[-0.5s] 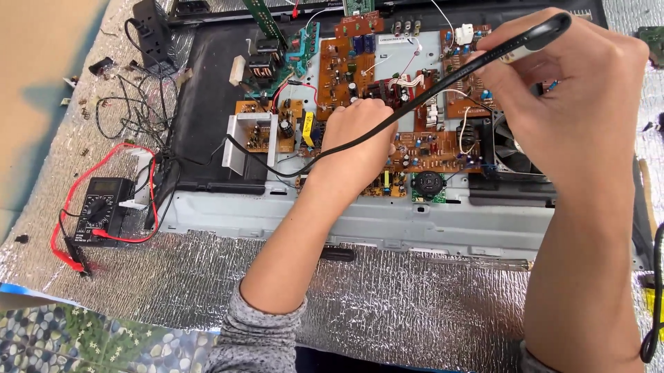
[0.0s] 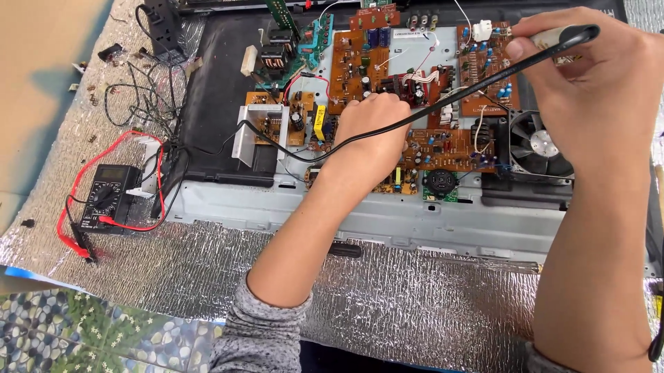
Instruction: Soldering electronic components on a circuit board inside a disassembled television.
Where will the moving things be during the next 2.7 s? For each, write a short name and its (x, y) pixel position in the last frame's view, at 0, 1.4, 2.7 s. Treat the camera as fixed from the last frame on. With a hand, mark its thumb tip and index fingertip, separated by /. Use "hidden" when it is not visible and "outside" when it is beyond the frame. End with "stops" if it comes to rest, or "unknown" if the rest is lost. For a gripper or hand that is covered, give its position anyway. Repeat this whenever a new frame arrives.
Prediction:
soldering iron with white handle and black cord: (545, 41) (513, 78) (15, 135)
left hand: (392, 131)/(389, 134) (403, 139)/(406, 139) (21, 156)/(14, 160)
right hand: (518, 40)/(524, 28) (478, 92)/(486, 54) (493, 107)/(457, 76)

